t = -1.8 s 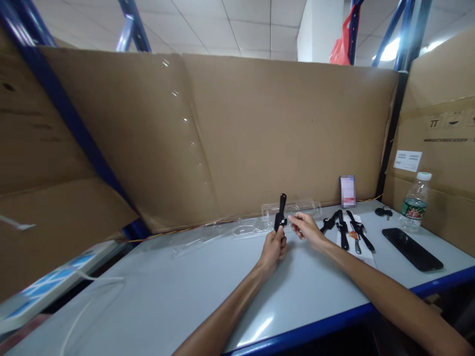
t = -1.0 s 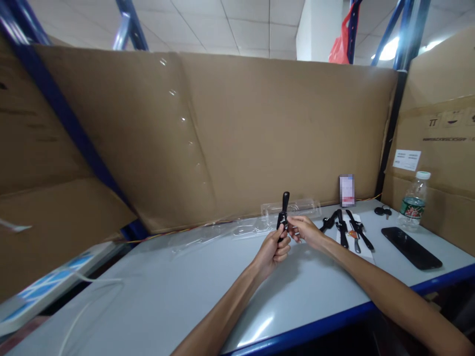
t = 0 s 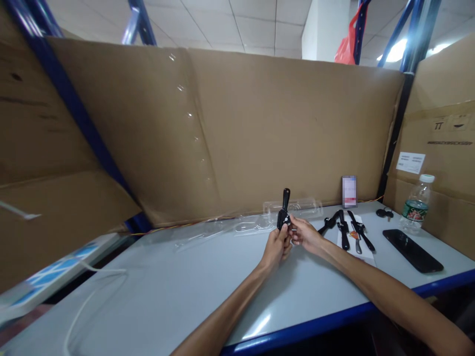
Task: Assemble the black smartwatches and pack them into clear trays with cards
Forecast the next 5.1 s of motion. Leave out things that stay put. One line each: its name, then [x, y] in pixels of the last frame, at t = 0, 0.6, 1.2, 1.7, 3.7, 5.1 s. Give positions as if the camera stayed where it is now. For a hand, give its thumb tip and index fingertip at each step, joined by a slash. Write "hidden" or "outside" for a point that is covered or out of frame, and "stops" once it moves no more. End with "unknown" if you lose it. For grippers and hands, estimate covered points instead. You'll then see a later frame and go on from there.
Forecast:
black smartwatch: [283, 218] [284, 218] [285, 220] [285, 221] [339, 230] [342, 226]
clear plastic tray: [249, 227] [249, 227] [249, 227] [249, 227] [249, 227] [271, 234]
left hand: [291, 222]/[286, 238] [284, 227]/[285, 235] [285, 228]/[289, 234] [285, 228]/[286, 240] [301, 242]/[294, 255] [268, 229]/[265, 235]
right hand: [288, 214]/[288, 226] [286, 221]/[293, 230] [290, 220]/[289, 231] [286, 226]/[288, 224] [334, 217]/[333, 215] [340, 195]/[338, 197]

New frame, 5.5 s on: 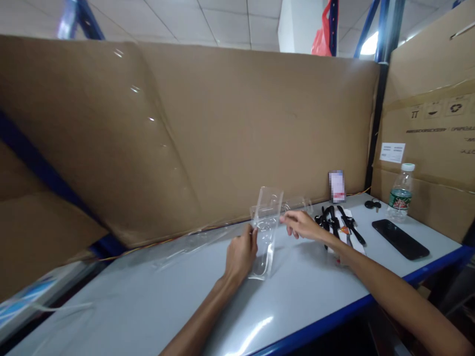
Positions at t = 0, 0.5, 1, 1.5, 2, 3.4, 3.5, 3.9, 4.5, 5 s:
black smartwatch: [326, 222] [326, 222] [326, 222] [328, 228] [329, 215] [280, 247] [279, 247] [274, 246] [272, 252] [274, 254]
clear plastic tray: [265, 232] [267, 244] [268, 253] [267, 254] [267, 256] [274, 255] [274, 257] [273, 254] [271, 259] [271, 259]
left hand: [257, 231]/[256, 238] [269, 229]/[268, 235] [268, 243]/[267, 228] [268, 245]/[268, 229] [264, 229]/[271, 226] [270, 229]/[283, 231] [271, 229]/[284, 232] [272, 230]/[286, 233] [279, 234]/[285, 237] [281, 244]/[282, 235]
right hand: [281, 216]/[282, 225] [276, 231]/[279, 236] [307, 204]/[311, 208] [320, 215]/[323, 215] [321, 197]/[320, 205] [284, 214]/[283, 220] unknown

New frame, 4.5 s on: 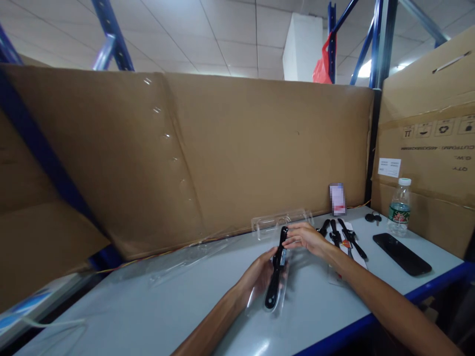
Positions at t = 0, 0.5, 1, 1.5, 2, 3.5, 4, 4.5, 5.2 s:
black smartwatch: [350, 236] [350, 236] [350, 236] [352, 237] [342, 240] stops
white printed watch card: [347, 245] [347, 245] [347, 245] [347, 245] [360, 249] [351, 250] [347, 244] [343, 240] [337, 246]
left hand: [281, 246]/[287, 250] [283, 256]/[284, 247] [280, 258]/[278, 246] [281, 260]/[279, 247] [281, 259]/[279, 248] [281, 259]/[279, 248] [279, 254]/[279, 246] [278, 256]/[282, 245] [274, 253]/[285, 251]
right hand: [286, 234]/[287, 227] [306, 209]/[304, 206] [347, 214]/[347, 213] [342, 234]/[346, 229] [339, 227]/[339, 229] [344, 225]/[348, 228] unknown

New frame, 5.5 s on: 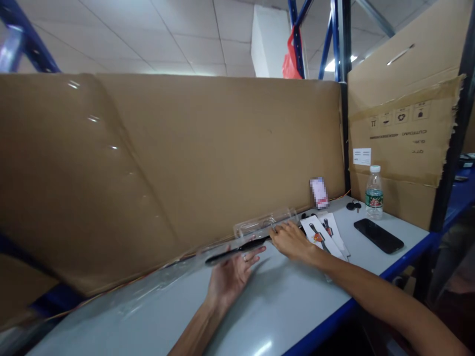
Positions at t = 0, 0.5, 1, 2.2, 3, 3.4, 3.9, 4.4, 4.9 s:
black smartwatch: [245, 247] [244, 254] [240, 260] [233, 261] [236, 263] [225, 263] [236, 259] [229, 248] [227, 247]
clear plastic tray: [242, 249] [242, 257] [246, 265] [239, 262] [242, 264] [231, 259] [241, 255] hidden hidden
white printed watch card: [319, 237] [319, 237] [314, 238] [290, 333] [278, 336] [250, 305] [247, 325] [241, 284] [240, 290]
left hand: [240, 248]/[250, 241] [236, 246]/[245, 246] [226, 250]/[242, 241] [218, 252]/[237, 243] [220, 254]/[239, 247] [211, 260]/[229, 253] [223, 255]/[241, 250] [227, 255]/[251, 249] [225, 255]/[251, 247]
right hand: [274, 237]/[271, 232] [265, 266]/[259, 253] [306, 242]/[313, 235] outside/[294, 321] outside/[282, 317] [249, 336]/[259, 291] outside/[258, 338] [262, 311]/[239, 279] outside/[248, 329]

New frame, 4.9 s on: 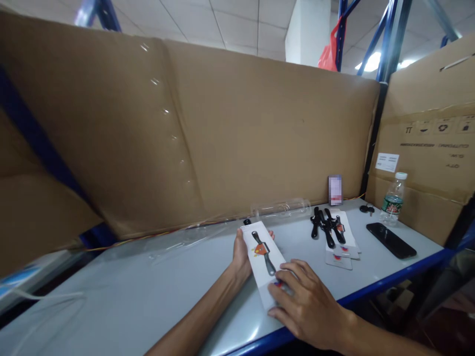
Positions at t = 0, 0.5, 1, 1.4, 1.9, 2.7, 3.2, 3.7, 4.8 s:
clear plastic tray: [186, 244] [186, 244] [186, 244] [186, 244] [186, 244] [186, 244] [186, 244] [205, 232] [256, 241]
white printed watch card: [264, 259] [268, 262] [265, 259] [262, 247] [263, 244] [270, 248] [291, 230] [277, 252] [205, 251]
left hand: [245, 229]/[267, 227] [251, 228]/[272, 229] [252, 227]/[271, 228] [252, 228]/[272, 229] [254, 229]/[271, 230] [261, 231]/[276, 230] [259, 218]/[265, 226] [195, 242]/[196, 225] [258, 231]/[260, 218]
right hand: [268, 314]/[270, 293] [286, 297]/[284, 294] [285, 296]/[279, 296] [277, 279]/[275, 279] [269, 281]/[281, 253] [269, 247]/[269, 257] [289, 231]/[287, 237] [279, 252]/[284, 258] [327, 203]/[329, 205]

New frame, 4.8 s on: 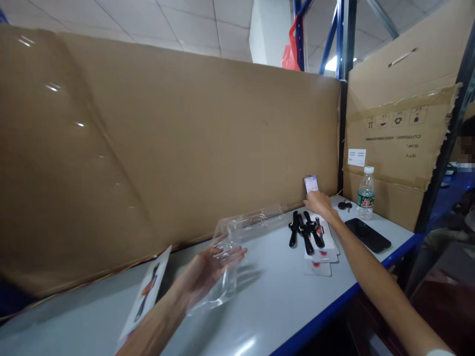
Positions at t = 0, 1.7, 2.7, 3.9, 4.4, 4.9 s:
black smartwatch: [313, 228] [314, 229] [314, 228] [314, 229] [291, 218] [275, 234]
clear plastic tray: [220, 267] hidden [236, 270] [239, 270] [248, 271] [247, 281]
right hand: [303, 207]/[307, 208] [310, 225]/[316, 228] [310, 225]/[317, 229] [308, 224]/[311, 223] [289, 212]/[291, 214] [265, 224]/[267, 235]

